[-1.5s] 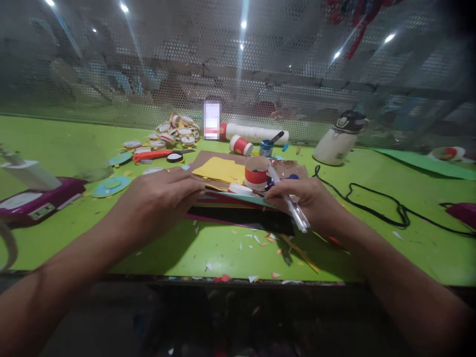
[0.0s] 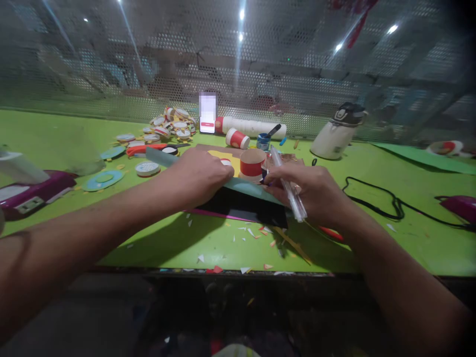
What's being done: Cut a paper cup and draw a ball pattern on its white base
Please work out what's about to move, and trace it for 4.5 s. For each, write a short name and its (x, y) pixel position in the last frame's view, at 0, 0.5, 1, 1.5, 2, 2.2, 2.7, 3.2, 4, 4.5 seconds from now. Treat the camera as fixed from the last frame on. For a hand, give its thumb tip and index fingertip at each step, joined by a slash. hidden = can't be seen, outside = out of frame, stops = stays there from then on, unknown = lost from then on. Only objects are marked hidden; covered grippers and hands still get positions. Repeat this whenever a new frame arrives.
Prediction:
white pen: (288, 185) (268, 188) (273, 184) (272, 186) (281, 183) (285, 181) (284, 188) (291, 188) (296, 191) (298, 199)
stack of colored paper sheets: (234, 180) (233, 181) (225, 174) (225, 175) (227, 171) (227, 169) (228, 172) (229, 173) (230, 176) (230, 181)
left hand: (213, 176)/(216, 180) (213, 175)/(222, 176) (195, 206)/(200, 212) (193, 195)/(194, 202) (203, 172)/(202, 181) (204, 168)/(203, 177) (203, 171)/(203, 182) (210, 190)/(208, 184) (206, 190)/(209, 196) (193, 202)/(199, 212)
right hand: (267, 188)/(266, 188) (275, 196)/(257, 189) (277, 192)/(259, 185) (273, 195)/(259, 187) (266, 189)/(262, 182) (263, 195)/(263, 182) (290, 197)/(274, 195) (287, 194)/(278, 190) (285, 194)/(284, 200) (281, 206)/(282, 204)

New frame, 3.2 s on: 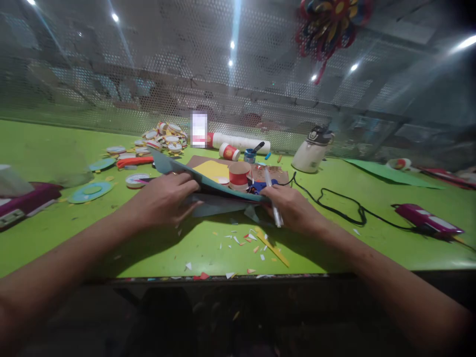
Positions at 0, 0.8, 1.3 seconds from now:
white pen: (273, 198) (277, 201) (278, 209)
left hand: (200, 201)/(198, 195) (196, 201)/(199, 207) (183, 212)/(189, 222)
right hand: (269, 204)/(262, 201) (267, 205)/(267, 210) (264, 215)/(265, 213)

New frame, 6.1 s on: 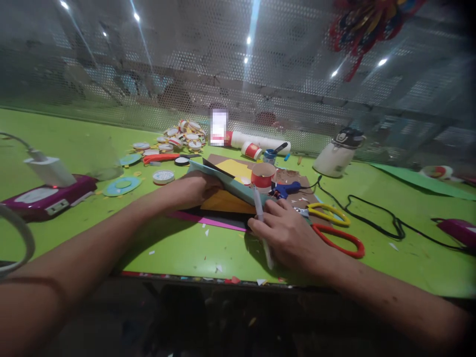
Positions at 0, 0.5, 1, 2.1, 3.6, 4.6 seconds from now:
white pen: (263, 228) (260, 224) (269, 220) (259, 230) (277, 213) (266, 220)
stack of colored paper sheets: (237, 189) (237, 191) (237, 188) (239, 182) (245, 181) (244, 179)
right hand: (256, 227)/(252, 228) (252, 226)/(251, 227) (264, 217)/(257, 223) (261, 233)/(250, 233) (268, 213)/(261, 219) (253, 223)/(254, 225)

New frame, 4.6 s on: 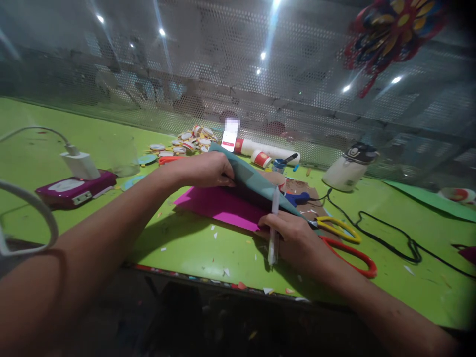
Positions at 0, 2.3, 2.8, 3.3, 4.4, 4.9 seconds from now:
white pen: (274, 228) (352, 222) (372, 227) (392, 237) (353, 206) (308, 232)
stack of colored paper sheets: (254, 185) (255, 198) (255, 198) (254, 200) (265, 194) (264, 186)
red and yellow scissors: (336, 238) (322, 220) (335, 222) (353, 231) (375, 238) (375, 238)
left hand: (230, 184)/(231, 189) (268, 247)/(288, 231) (265, 251)/(264, 230) (250, 242)/(256, 234) unknown
right hand: (261, 230)/(262, 233) (330, 229)/(333, 225) (346, 230)/(348, 226) (366, 239)/(367, 236) (327, 211)/(325, 209) (308, 233)/(304, 237)

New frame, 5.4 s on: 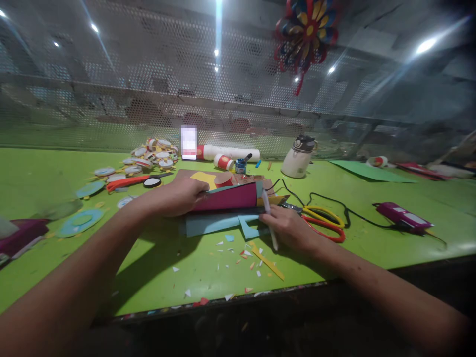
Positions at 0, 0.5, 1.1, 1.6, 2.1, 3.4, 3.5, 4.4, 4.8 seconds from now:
white pen: (270, 220) (276, 197) (308, 209) (223, 233) (225, 250) (254, 249) (237, 255) (230, 248) (227, 244)
small pink paper sheet: hidden (204, 218) (204, 218) (200, 212) (194, 229) (209, 238) (205, 238) (203, 238) (202, 238)
red paper square: hidden hidden hidden hidden (206, 223) (225, 232) (223, 233) hidden hidden
left hand: (206, 194)/(196, 202) (209, 191)/(200, 198) (203, 195)/(200, 199) (208, 185)/(208, 186) (207, 186)/(207, 187) (205, 191)/(206, 193) stops
right hand: (266, 219)/(264, 222) (261, 203)/(262, 200) (278, 212)/(267, 212) (221, 234)/(208, 236) (219, 260)/(201, 252) (236, 253)/(231, 243) (228, 259)/(224, 250) unknown

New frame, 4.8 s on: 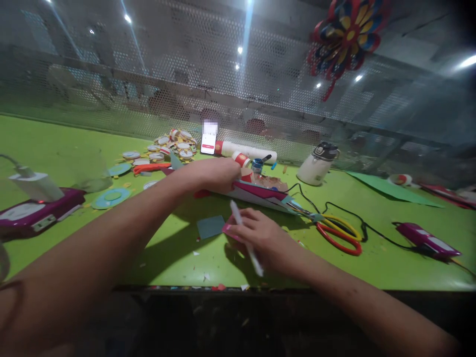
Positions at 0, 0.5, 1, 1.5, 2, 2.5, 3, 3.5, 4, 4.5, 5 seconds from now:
white pen: (246, 238) (193, 264) (256, 218) (304, 260) (288, 264) (251, 263) (271, 271) (302, 270) (292, 227) (278, 207) (285, 200)
stack of colored paper sheets: (247, 190) (251, 192) (242, 188) (243, 198) (248, 196) (248, 194) (246, 195) (241, 194) (235, 189) (233, 189) (231, 177)
small pink paper sheet: (231, 227) (243, 229) (243, 229) (243, 229) (243, 229) (237, 220) (190, 203) stops
red paper square: hidden (262, 250) (262, 250) (262, 250) (262, 250) (219, 233) (194, 227) stops
light blue paper square: (210, 227) (221, 217) (230, 208) (215, 214) (215, 214) (215, 214) (215, 214) hidden hidden hidden hidden
yellow paper strip: (287, 266) (287, 266) (287, 266) (267, 262) (249, 258) (233, 255) (235, 252) stops
left hand: (229, 187)/(229, 187) (228, 187)/(224, 191) (229, 190)/(226, 190) (230, 201)/(226, 200) (228, 198)/(224, 199) (228, 195)/(227, 196) (227, 197)/(227, 198) (232, 201)/(223, 204) (233, 211)/(231, 205) (231, 195)/(238, 199) (201, 247)/(203, 227)
right hand: (232, 242)/(231, 238) (191, 259)/(187, 261) (247, 216)/(236, 216) (284, 257)/(275, 253) (271, 262)/(260, 253) (236, 265)/(230, 257) (254, 273)/(244, 261) (287, 261)/(277, 255) (274, 233)/(273, 213) (266, 202)/(263, 204) (270, 195)/(269, 201)

